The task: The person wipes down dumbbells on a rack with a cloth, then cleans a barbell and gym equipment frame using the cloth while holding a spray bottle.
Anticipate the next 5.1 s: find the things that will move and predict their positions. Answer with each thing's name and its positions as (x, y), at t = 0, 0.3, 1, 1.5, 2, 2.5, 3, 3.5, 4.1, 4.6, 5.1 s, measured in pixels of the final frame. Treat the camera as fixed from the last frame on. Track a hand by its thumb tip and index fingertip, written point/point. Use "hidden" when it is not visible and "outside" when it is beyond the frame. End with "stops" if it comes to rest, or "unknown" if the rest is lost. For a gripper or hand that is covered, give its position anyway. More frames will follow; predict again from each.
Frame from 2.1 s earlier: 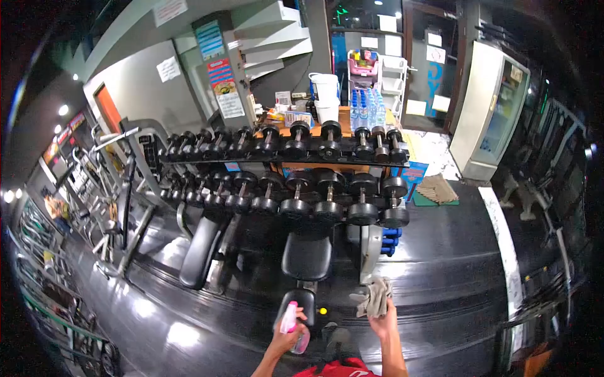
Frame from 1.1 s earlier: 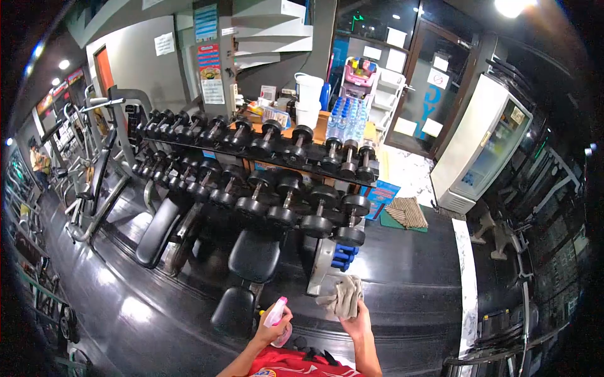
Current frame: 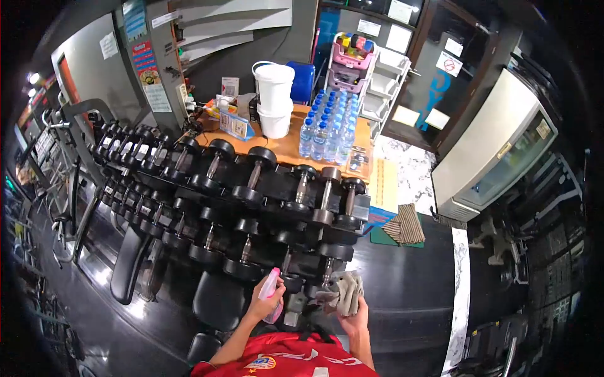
pink spray bottle: (271, 295) (285, 242) (294, 191) (292, 193) (292, 210) (292, 212) (290, 215) (292, 216) (290, 209) (289, 215) (285, 212)
grey-beige cleaning cloth: (343, 292) (364, 239) (341, 205) (310, 156) (301, 166) (292, 163) (296, 166) (309, 169) (311, 178) (296, 174) (323, 181)
left hand: (283, 290)/(281, 285) (298, 233)/(293, 231) (309, 174)/(306, 175) (304, 180)/(301, 182) (304, 204)/(301, 202) (301, 203)/(300, 198) (299, 207)/(300, 199) (302, 206)/(302, 199) (299, 201)/(300, 194) (299, 206)/(301, 196) (293, 206)/(293, 195)
right hand: (357, 294)/(348, 288) (375, 238)/(365, 233) (351, 205)/(343, 202) (312, 170)/(310, 156) (303, 165)/(300, 163) (299, 169)/(290, 165) (294, 171)/(290, 168) (315, 183)/(310, 171) (315, 177)/(314, 175) (310, 175)/(306, 170) (333, 179)/(332, 172)

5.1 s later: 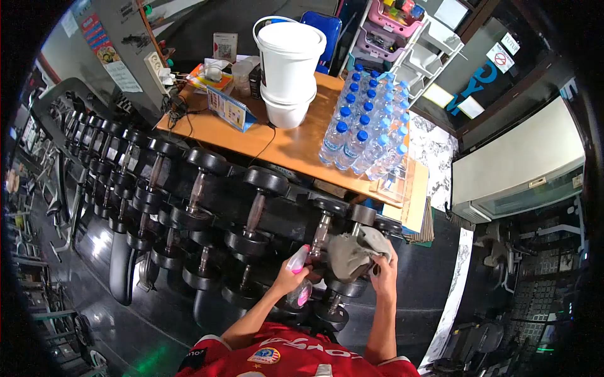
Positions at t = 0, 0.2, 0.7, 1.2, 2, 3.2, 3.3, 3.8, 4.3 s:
pink spray bottle: (298, 276) (288, 281) (284, 283) (292, 286) (292, 288) (293, 289) (293, 289) (268, 298) (266, 299)
grey-beige cleaning cloth: (357, 253) (340, 241) (321, 231) (320, 224) (321, 252) (327, 261) (315, 256) (310, 261) (310, 264)
left hand: (310, 268)/(310, 249) (298, 273)/(300, 260) (295, 274)/(297, 261) (305, 277)/(305, 270) (305, 280)/(305, 266) (303, 279)/(300, 268) (303, 280)/(300, 269) (275, 287)/(271, 279) (274, 290)/(270, 280)
right hand: (371, 255)/(371, 239) (349, 238)/(348, 225) (326, 244)/(331, 227) (320, 245)/(330, 225) (328, 258)/(326, 253) (325, 259)/(328, 255) (314, 259)/(317, 256) (322, 275)/(314, 263) (286, 260)/(286, 257)

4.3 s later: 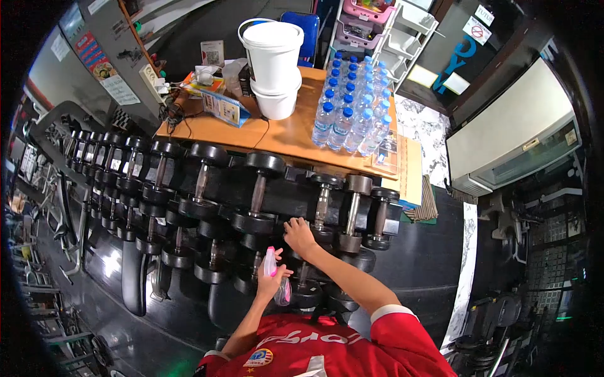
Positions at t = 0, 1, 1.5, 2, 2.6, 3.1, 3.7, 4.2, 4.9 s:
pink spray bottle: (277, 276) (273, 277) (270, 275) (274, 280) (280, 285) (273, 298) (307, 322) (303, 291) (289, 289)
grey-beige cleaning cloth: (316, 237) (317, 246) (302, 251) (345, 213) (300, 221) (289, 272) (358, 298) (347, 292) (297, 246)
left hand: (283, 266)/(279, 256) (282, 269)/(279, 261) (282, 268)/(281, 263) (286, 273)/(283, 266) (291, 279)/(287, 271) (281, 290)/(281, 282) (319, 315)/(313, 304) (315, 278)/(311, 277) (301, 282)/(299, 280)
right hand: (292, 238)/(292, 235) (326, 240)/(318, 237) (307, 243)/(299, 241) (355, 215)/(345, 206) (295, 237)/(294, 230) (294, 275)/(292, 264) (363, 304)/(361, 298) (352, 295)/(351, 289) (298, 258)/(295, 251)

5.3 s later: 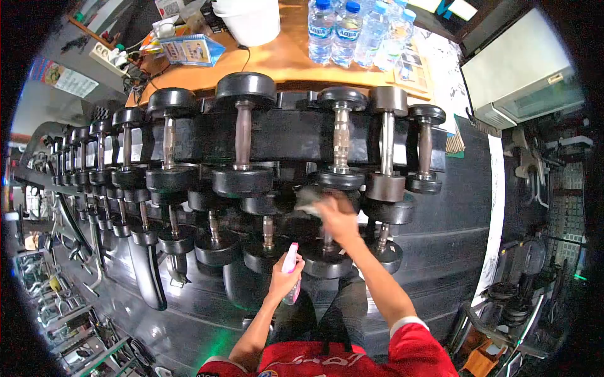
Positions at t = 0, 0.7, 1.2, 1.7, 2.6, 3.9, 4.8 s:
pink spray bottle: (291, 272) (297, 265) (287, 277) (291, 278) (302, 284) (296, 290) (308, 288)
grey-beige cleaning cloth: (312, 200) (336, 203) hidden hidden (346, 233) (338, 224) (313, 229)
left hand: (303, 261)/(301, 259) (309, 253)/(308, 250) (298, 268)/(295, 264) (305, 272)/(302, 268) (315, 277)/(312, 269) (310, 285)/(307, 278) (322, 279)/(318, 276)
right hand: (325, 214)/(322, 210) (335, 209)/(332, 200) (352, 179)/(355, 173) (334, 169)/(335, 162) (353, 224)/(349, 226) (345, 220)/(336, 215) (325, 238)/(318, 230)

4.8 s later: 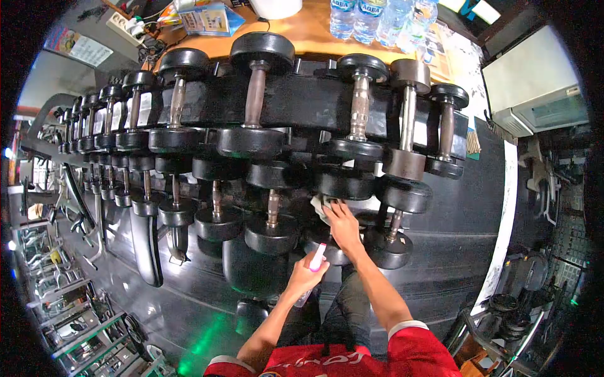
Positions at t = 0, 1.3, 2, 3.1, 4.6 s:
pink spray bottle: (310, 272) (302, 280) (303, 294) (314, 328) (288, 326)
grey-beige cleaning cloth: (322, 208) hidden (301, 224) (313, 244) (342, 267)
left hand: (326, 264)/(322, 260) (317, 275)/(313, 270) (316, 292)/(312, 289) (325, 325)/(322, 320) (297, 323)/(295, 317)
right hand: (333, 220)/(327, 210) (346, 228)/(350, 226) (305, 233)/(305, 229) (300, 257)/(301, 252) (344, 269)/(351, 262)

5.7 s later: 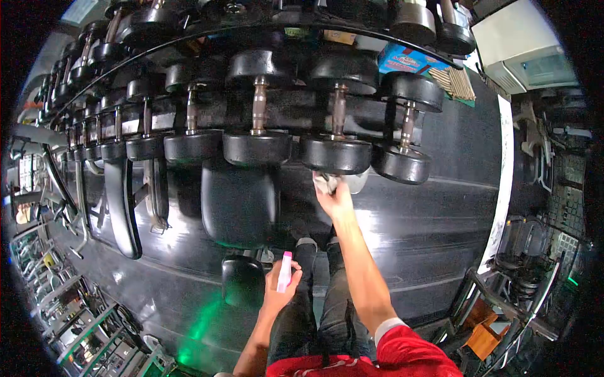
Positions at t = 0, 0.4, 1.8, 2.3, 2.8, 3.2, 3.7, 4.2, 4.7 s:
pink spray bottle: (285, 276) (283, 278) outside outside outside (501, 257) (492, 52) outside outside
grey-beige cleaning cloth: (326, 182) (311, 170) (444, 352) (472, 332) (490, 286) (535, 176) (534, 88) (507, 36) outside
left hand: (299, 272)/(295, 267) (296, 276)/(293, 270) outside outside (436, 373)/(444, 359) (529, 229)/(527, 195) (500, 40)/(483, 15) outside outside
right hand: (337, 172)/(329, 165) (325, 159)/(316, 155) (452, 354)/(447, 345) (498, 328)/(484, 316) (514, 281)/(501, 264) (553, 178)/(538, 150) (550, 93)/(530, 72) (526, 44)/(504, 25) outside

